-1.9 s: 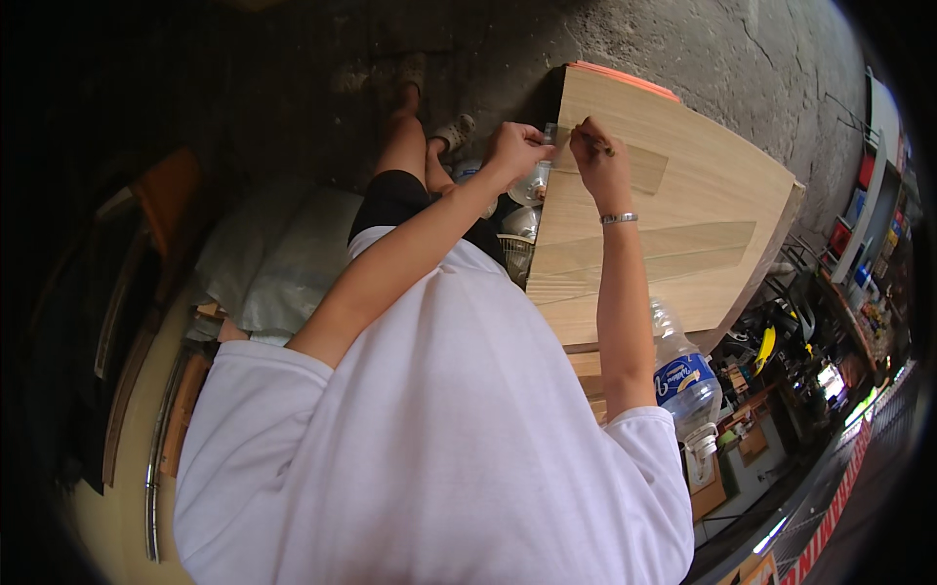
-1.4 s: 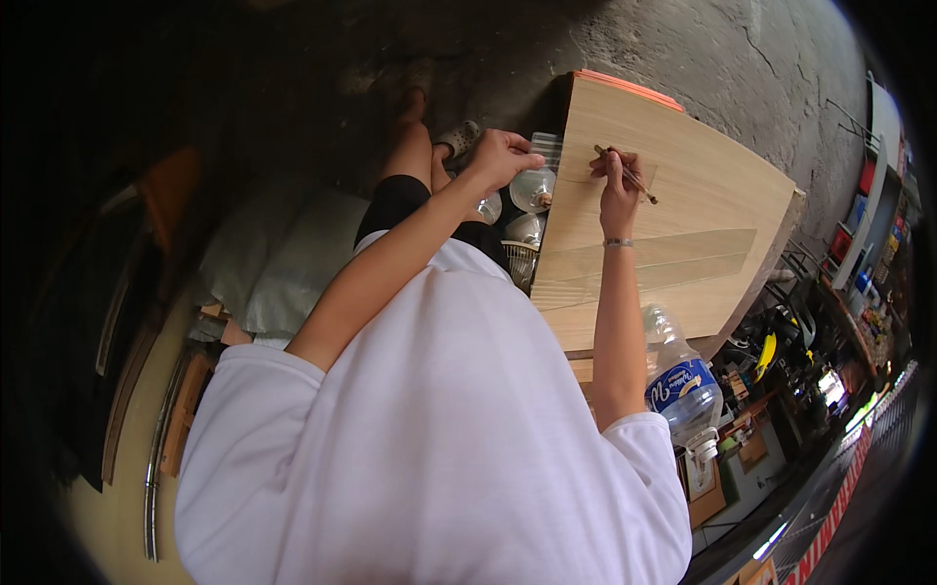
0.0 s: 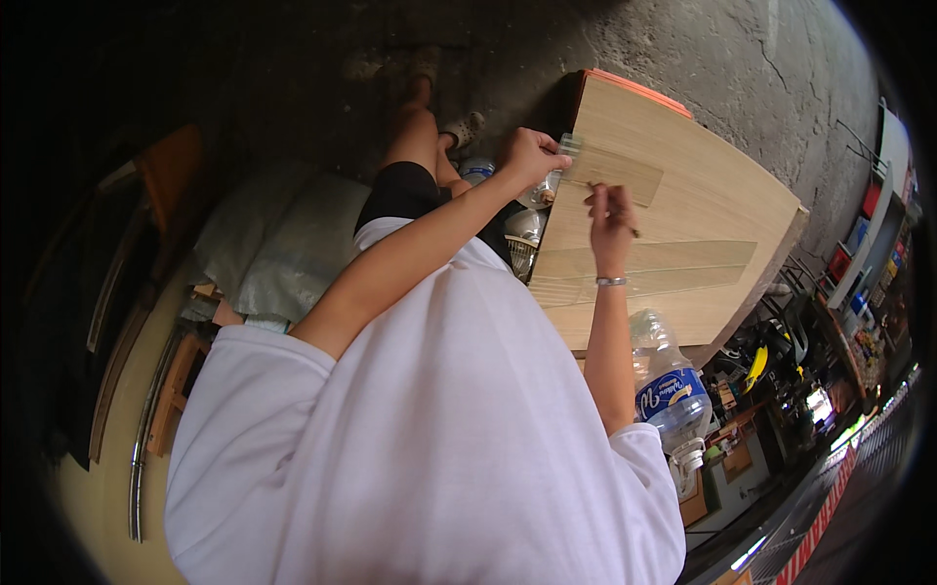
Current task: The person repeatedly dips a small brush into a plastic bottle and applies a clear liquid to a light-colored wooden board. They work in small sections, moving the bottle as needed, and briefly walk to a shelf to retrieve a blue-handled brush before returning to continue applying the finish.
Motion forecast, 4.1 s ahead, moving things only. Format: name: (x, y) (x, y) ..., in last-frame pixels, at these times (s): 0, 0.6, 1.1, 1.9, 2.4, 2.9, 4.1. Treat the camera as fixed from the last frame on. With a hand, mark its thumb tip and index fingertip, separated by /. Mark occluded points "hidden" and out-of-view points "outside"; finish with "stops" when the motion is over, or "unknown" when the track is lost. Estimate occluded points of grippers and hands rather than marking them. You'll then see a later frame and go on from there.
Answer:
brass pen-style glass cutter: (613, 209) (623, 186) (632, 260) (632, 391) (619, 399) (625, 399) (628, 435)
bunch of short clear glass strips: (609, 170) (590, 168) (602, 171) stops
stack of small cut glass pieces: hidden (524, 146) (605, 189) (673, 378) (659, 386) (664, 383) hidden
left hand: (569, 162)/(559, 153) (522, 153)/(520, 148) (589, 202)/(598, 183) unknown
right hand: (600, 187)/(596, 191) (622, 162)/(609, 161) (600, 224)/(609, 218) (656, 394)/(653, 381) (641, 402)/(636, 393) (646, 400)/(645, 391) (652, 433)/(642, 430)

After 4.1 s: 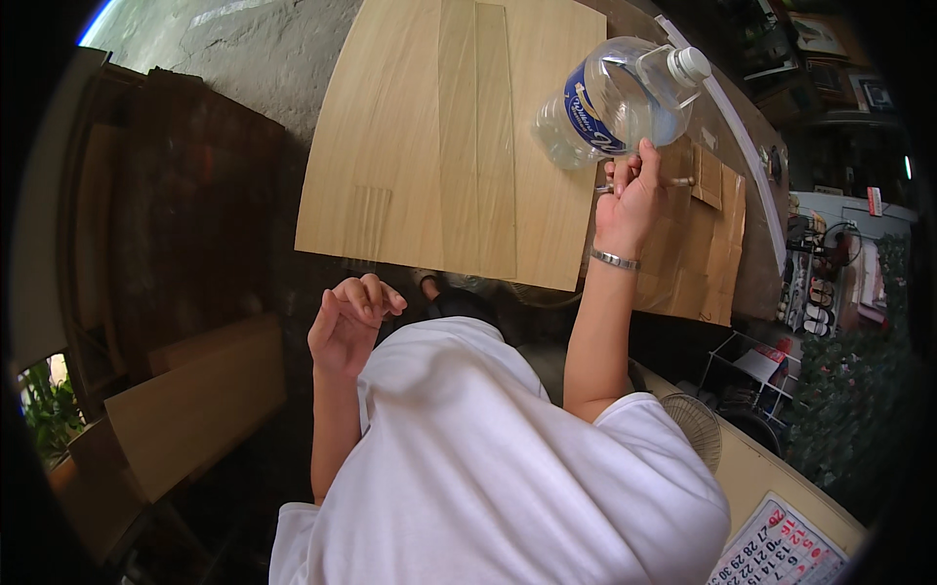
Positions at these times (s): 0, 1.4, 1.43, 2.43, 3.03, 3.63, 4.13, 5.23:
brass pen-style glass cutter: (646, 184) (402, 199) (397, 199) (351, 215) (349, 230) (363, 211) (359, 209) (376, 232)
bunch of short clear glass strips: (367, 228) (367, 231) (368, 231) (363, 228) (365, 222) (363, 245) (362, 250) (372, 224)
left hand: (323, 286)/(367, 321) (370, 261)/(367, 265) (372, 261)/(369, 264) (371, 247)/(370, 247) (373, 246)/(372, 246) (372, 264)/(372, 264) (373, 272)/(374, 270) (379, 245)/(379, 247)
right hand: (648, 143)/(640, 161) (380, 208)/(380, 198) (376, 210)/(376, 201) (345, 232)/(349, 229) (346, 243)/(348, 236) (350, 222)/(352, 222) (347, 221)/(348, 220) (372, 246)/(373, 241)

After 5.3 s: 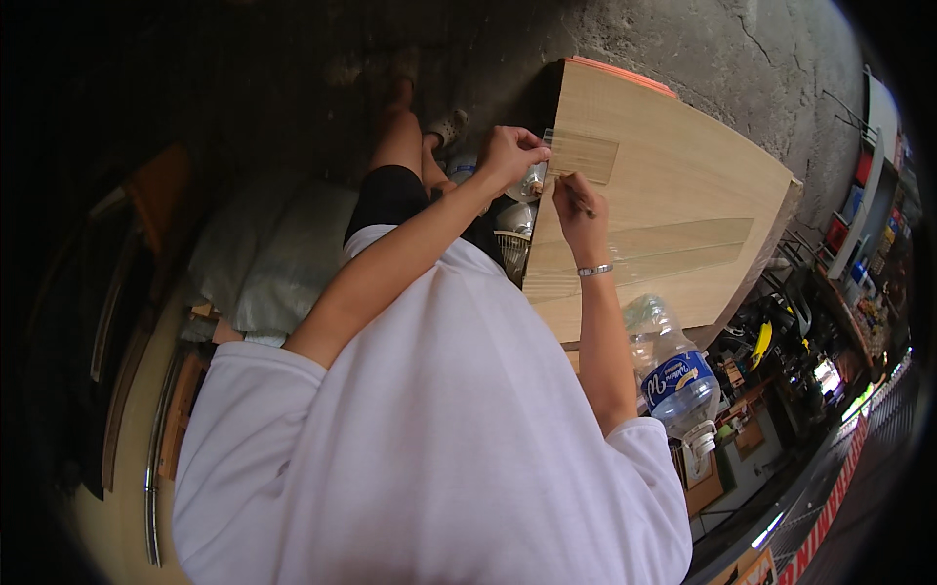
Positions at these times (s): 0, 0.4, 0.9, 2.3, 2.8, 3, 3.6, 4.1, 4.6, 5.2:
brass pen-style glass cutter: (577, 197) (598, 162) (601, 157) (582, 185) (608, 309) (584, 334) (598, 395) (659, 411) (640, 421) (608, 425)
bunch of short clear glass strips: (580, 155) (538, 150) (565, 154) (560, 153) (592, 193) (632, 301) (684, 382) (693, 396) (689, 397) hidden
left hand: (547, 153)/(542, 148) (511, 151)/(508, 147) (546, 157)/(536, 151) (537, 159)/(530, 153) (591, 207)/(585, 202) (647, 301)/(640, 292) (682, 388)/(678, 381) (692, 401)/(688, 393) (689, 404)/(684, 395) (658, 304)/(652, 289)
right hand: (564, 177)/(567, 180) (586, 141)/(583, 140) (582, 142)/(585, 145) (566, 172)/(573, 175) (615, 293)/(603, 285) (590, 329)/(585, 317) (599, 391)/(604, 379) (656, 415)/(658, 401) (638, 422)/(639, 409) (604, 423)/(606, 416)

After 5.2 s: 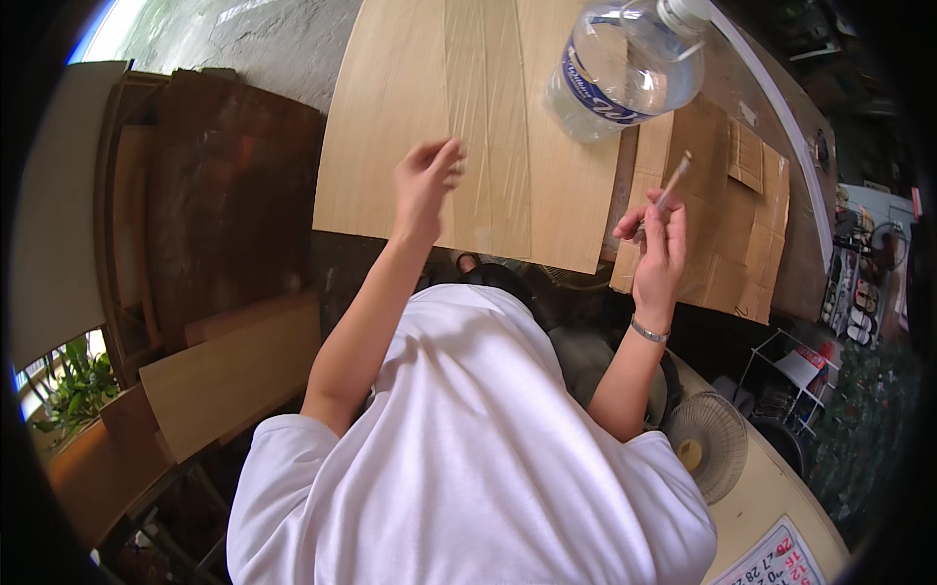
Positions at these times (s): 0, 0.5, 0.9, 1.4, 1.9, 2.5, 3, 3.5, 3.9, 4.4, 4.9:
brass pen-style glass cutter: (662, 197) (586, 226) (550, 217) (489, 192) (438, 194) (392, 194) (385, 193) (370, 203) (366, 209) (382, 191) (382, 195)
bunch of long clear glass strips: (467, 110) (467, 110) (460, 138) (414, 137) (395, 133) (399, 123) (398, 125) (396, 123) (397, 120) (399, 133) (398, 131)
left hand: (457, 147)/(459, 146) (463, 251)/(463, 256) (466, 254)/(463, 255) (402, 250)/(395, 254) (392, 253)/(387, 257) (389, 231)/(388, 234) (392, 236)/(391, 239) (389, 228)/(389, 230) (389, 225)/(388, 225) (392, 238)/(391, 238) (394, 236)/(394, 238)
right hand: (652, 206)/(645, 198) (573, 206)/(558, 226) (541, 208)/(532, 206) (466, 196)/(465, 192) (416, 204)/(418, 196) (377, 209)/(377, 203) (371, 209)/(374, 203) (365, 219)/(368, 214) (366, 223)/(366, 216) (374, 206)/(378, 204) (373, 210)/(377, 207)

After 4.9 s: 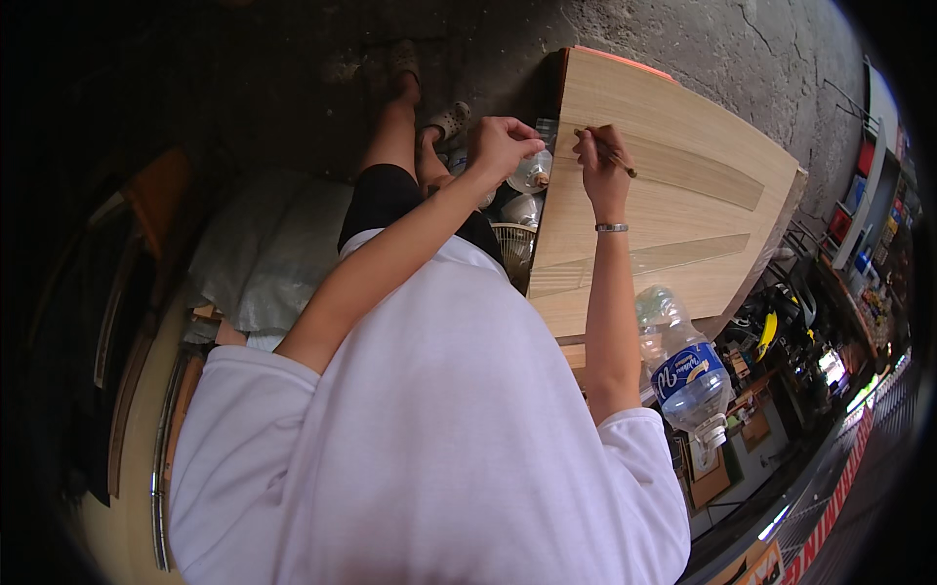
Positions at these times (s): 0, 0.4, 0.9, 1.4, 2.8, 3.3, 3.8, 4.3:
brass pen-style glass cutter: (606, 152) (595, 138) (586, 189) (614, 152) (605, 145) (590, 131) (618, 174) (728, 216)
left hand: (541, 146)/(535, 142) (546, 145)/(539, 137) (549, 144)/(544, 139) (513, 141)/(509, 136) (546, 142)/(540, 137) (548, 142)/(541, 135) (535, 141)/(530, 136) (531, 138)/(526, 133)
right hand: (584, 133)/(587, 137) (571, 128)/(580, 131) (569, 168)/(574, 173) (597, 131)/(596, 130) (582, 130)/(587, 135) (570, 122)/(579, 126) (594, 155)/(593, 159) (734, 198)/(728, 199)

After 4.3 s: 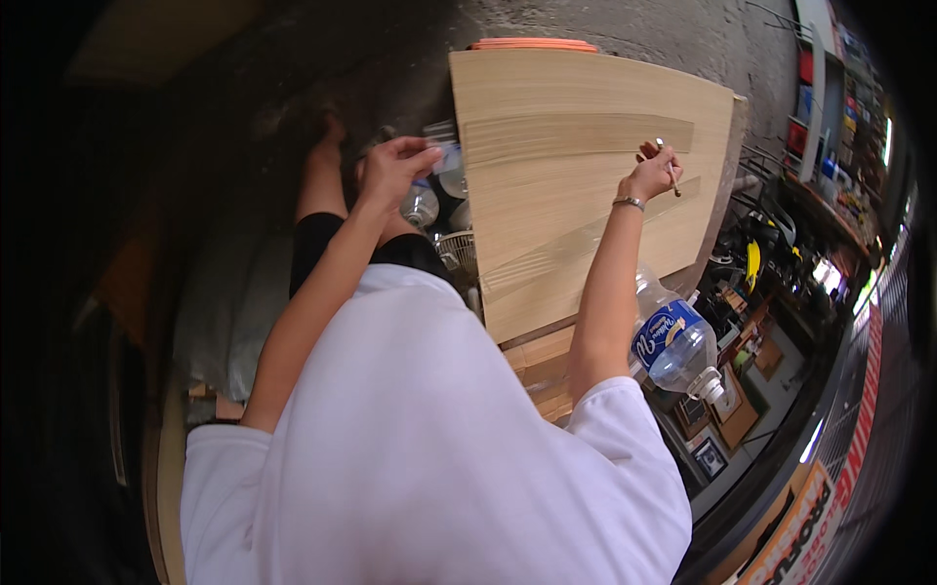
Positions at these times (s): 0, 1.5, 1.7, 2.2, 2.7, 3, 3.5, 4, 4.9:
brass pen-style glass cutter: (668, 167) (687, 149) (697, 155) (542, 152) (494, 126) (505, 126) (506, 133) (497, 175) (525, 141)
left hand: (438, 152)/(434, 147) (438, 154)/(426, 149) (439, 155)/(425, 152) (446, 153)/(435, 142) (454, 149)/(447, 144) (461, 154)/(456, 150) (466, 155)/(458, 152) (465, 154)/(458, 150) (451, 154)/(440, 152)
right hand: (669, 146)/(664, 149) (686, 137)/(690, 136) (698, 145)/(698, 143) (518, 134)/(521, 129) (472, 121)/(479, 121) (479, 122)/(486, 122) (479, 130)/(488, 130) (477, 168)/(485, 171) (500, 126)/(500, 128)

